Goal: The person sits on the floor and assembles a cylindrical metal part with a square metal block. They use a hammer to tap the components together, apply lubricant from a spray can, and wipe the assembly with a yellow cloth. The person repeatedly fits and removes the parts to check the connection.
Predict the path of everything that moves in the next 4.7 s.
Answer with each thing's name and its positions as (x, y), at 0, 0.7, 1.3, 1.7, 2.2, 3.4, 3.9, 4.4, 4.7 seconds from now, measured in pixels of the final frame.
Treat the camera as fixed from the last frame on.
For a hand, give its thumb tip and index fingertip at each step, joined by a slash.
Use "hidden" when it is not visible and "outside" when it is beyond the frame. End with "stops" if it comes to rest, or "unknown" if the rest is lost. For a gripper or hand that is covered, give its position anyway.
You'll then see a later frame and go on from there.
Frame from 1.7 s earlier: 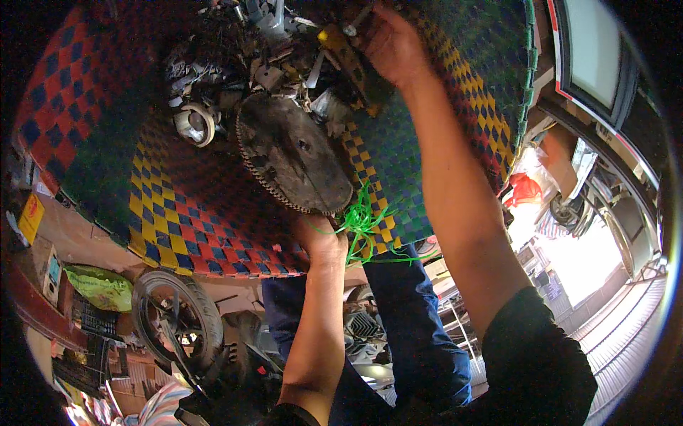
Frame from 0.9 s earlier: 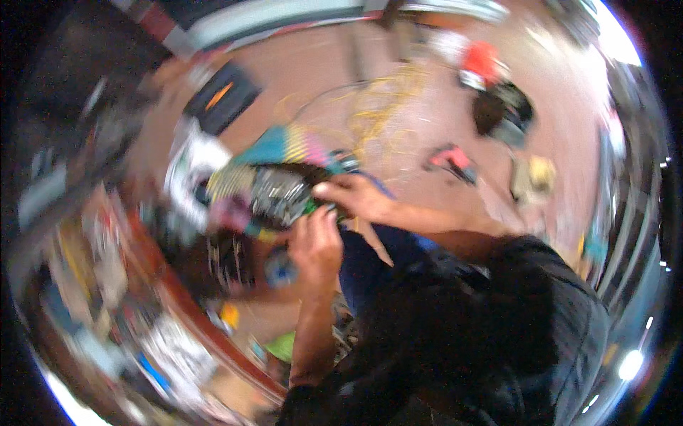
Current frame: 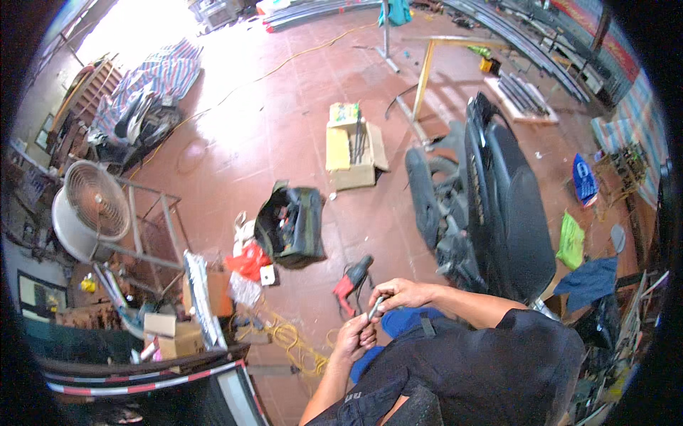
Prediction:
small silver bolt: (375, 309) (312, 75) (273, 36) (290, 12) outside outside outside outside outside
left hand: (363, 314)/(375, 321) (301, 79)/(304, 86) (268, 35)/(268, 39) (284, 14)/(285, 17) outside outside outside outside outside
right hand: (377, 307)/(374, 308) (306, 76)/(308, 73) (277, 34)/(277, 36) (289, 9)/(290, 11) outside outside (422, 3)/(420, 3) outside (436, 0)/(437, 2)

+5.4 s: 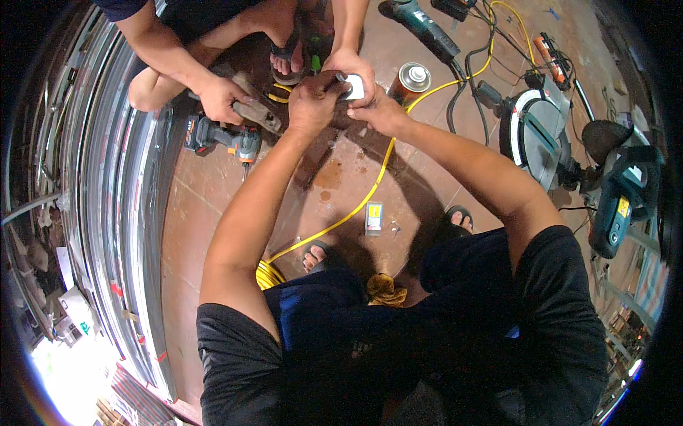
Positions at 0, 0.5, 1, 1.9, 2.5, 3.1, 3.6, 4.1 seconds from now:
small silver bolt: (340, 79) (306, 153) (319, 111) (325, 80) (340, 80) (302, 121) (308, 113) (327, 76)
claw hammer: (245, 110) (245, 110) (245, 110) (245, 110) (245, 110) (282, 27) (247, 59) (438, 127)
left hand: (346, 85)/(341, 80) (311, 149)/(308, 156) (323, 115)/(322, 116) (331, 85)/(325, 78) (344, 88)/(338, 80) (310, 131)/(313, 131) (313, 115)/(312, 115) (337, 85)/(332, 81)
right hand: (348, 112)/(360, 89) (349, 147)/(355, 133) (369, 159)/(374, 154) (413, 146)/(403, 141) (407, 154)/(398, 157) (255, 50)/(262, 47) outside (420, 169)/(418, 150)

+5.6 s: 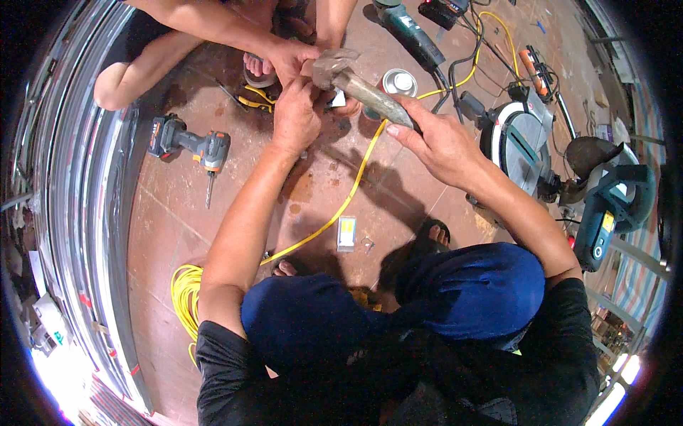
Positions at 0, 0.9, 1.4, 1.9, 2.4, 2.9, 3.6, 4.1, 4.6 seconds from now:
small silver bolt: hidden (308, 73) (325, 83) (327, 83) (326, 83) hidden hidden hidden (311, 86)
claw hammer: (365, 94) (400, 57) (441, 54) (431, 56) (402, 80) (365, 87) (384, 83) (361, 80) (411, 38)
left hand: (329, 93)/(326, 86) (315, 86)/(312, 84) (325, 93)/(321, 88) (326, 94)/(323, 86) (320, 93)/(320, 87) (323, 92)/(319, 86) (325, 91)/(323, 82) (327, 92)/(321, 83) (305, 88)/(302, 79)
right hand: (397, 130)/(398, 98) (415, 109)/(426, 114) (414, 116)/(422, 111) (407, 112)/(417, 103) (397, 124)/(414, 117) (388, 114)/(411, 113) (390, 116)/(412, 110) (385, 117)/(410, 113) (423, 99)/(428, 107)

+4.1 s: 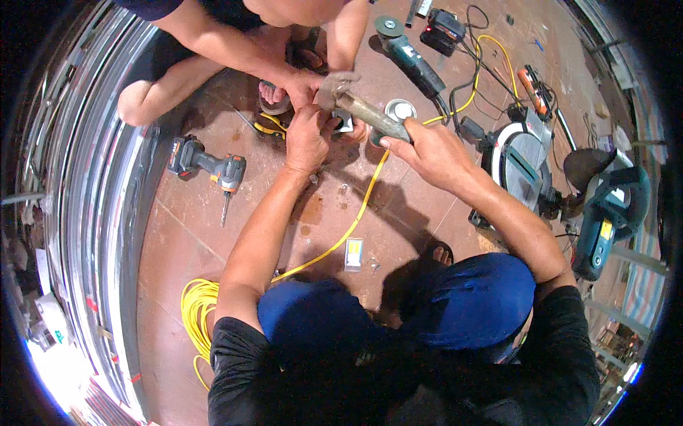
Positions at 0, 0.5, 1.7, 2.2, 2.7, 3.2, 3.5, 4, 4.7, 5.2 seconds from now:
small silver bolt: hidden (322, 116) (339, 255) stops
claw hammer: (365, 111) (408, 71) (418, 234) stops
dark stepped metal cylinder: hidden hidden (338, 139) (338, 139) (338, 139) (338, 139) (338, 139) (338, 139) (344, 134) (373, 161)
left hand: (335, 121)/(330, 113) (316, 118)/(313, 110) (368, 179)/(357, 146) (374, 127)/(362, 127) (377, 142)/(372, 104) (405, 169)/(395, 156) (410, 170)/(399, 154) (409, 184)/(394, 169) (340, 145)/(332, 137) (357, 174)/(382, 171)
right hand: (386, 144)/(410, 140) (418, 127)/(424, 134) (415, 215)/(417, 202) (385, 245)/(389, 230) (378, 225)/(391, 212) (388, 240)/(396, 229) (383, 227)/(401, 216) (387, 220)/(391, 215) (393, 248)/(390, 223) (372, 185)/(369, 137)

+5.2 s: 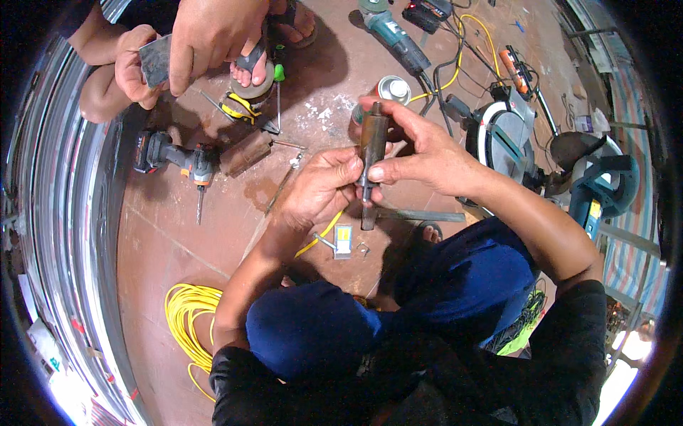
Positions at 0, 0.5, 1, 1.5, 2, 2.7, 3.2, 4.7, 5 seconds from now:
square metal block with hole: (156, 61) (156, 61) (156, 61) (156, 61) (156, 61) (156, 61) (156, 61) (129, 213) (137, 218)
dark stepped metal cylinder: (374, 144) (376, 161) (370, 158) (379, 149) (377, 143) (381, 150) (380, 147) (349, 155) (350, 155)
left hand: (355, 158)/(379, 154) (365, 178)/(391, 160) (353, 167)/(394, 157) (387, 182)/(380, 146) (383, 181)/(369, 134) (380, 164)/(374, 136) (376, 158)/(366, 147) (141, 216)/(137, 213) (142, 227)/(143, 209)
right hand: (377, 171)/(366, 117) (382, 134)/(370, 126) (378, 142)/(367, 121) (381, 134)/(374, 117) (379, 133)/(372, 114) (396, 161)/(394, 147) (393, 168)/(393, 152) (354, 155)/(355, 148) (357, 154)/(357, 148)

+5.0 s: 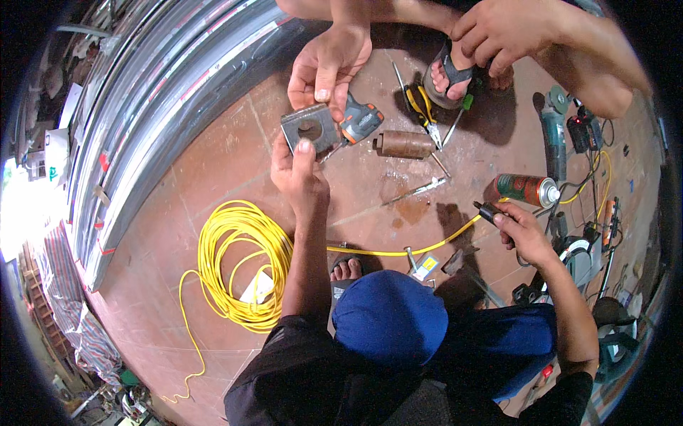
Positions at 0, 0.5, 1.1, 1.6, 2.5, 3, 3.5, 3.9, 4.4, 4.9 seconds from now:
square metal block with hole: (309, 130) (368, 168) (389, 180) (420, 189) (464, 258) (491, 258) (480, 211) (483, 202) (484, 212) (493, 229)
dark stepped metal cylinder: (490, 213) (492, 220) (473, 247) (482, 242) (503, 209) (511, 205) (526, 205) (526, 215) (537, 218) (525, 230)
left hand: (300, 140)/(300, 122) (363, 197)/(338, 147) (376, 204)/(370, 157) (402, 187)/(414, 184) (457, 251)/(473, 203) (486, 261)/(513, 214) (479, 214)/(476, 178) (479, 203)/(469, 183) (479, 209)/(482, 197) (497, 212)/(497, 212)
right hand: (498, 218)/(494, 210) (502, 224)/(497, 217) (472, 267)/(472, 236) (481, 260)/(483, 230) (517, 227)/(504, 202) (529, 224)/(513, 197) (541, 205)/(531, 213) (543, 209)/(530, 223) (539, 232)/(543, 209) (532, 237)/(532, 220)

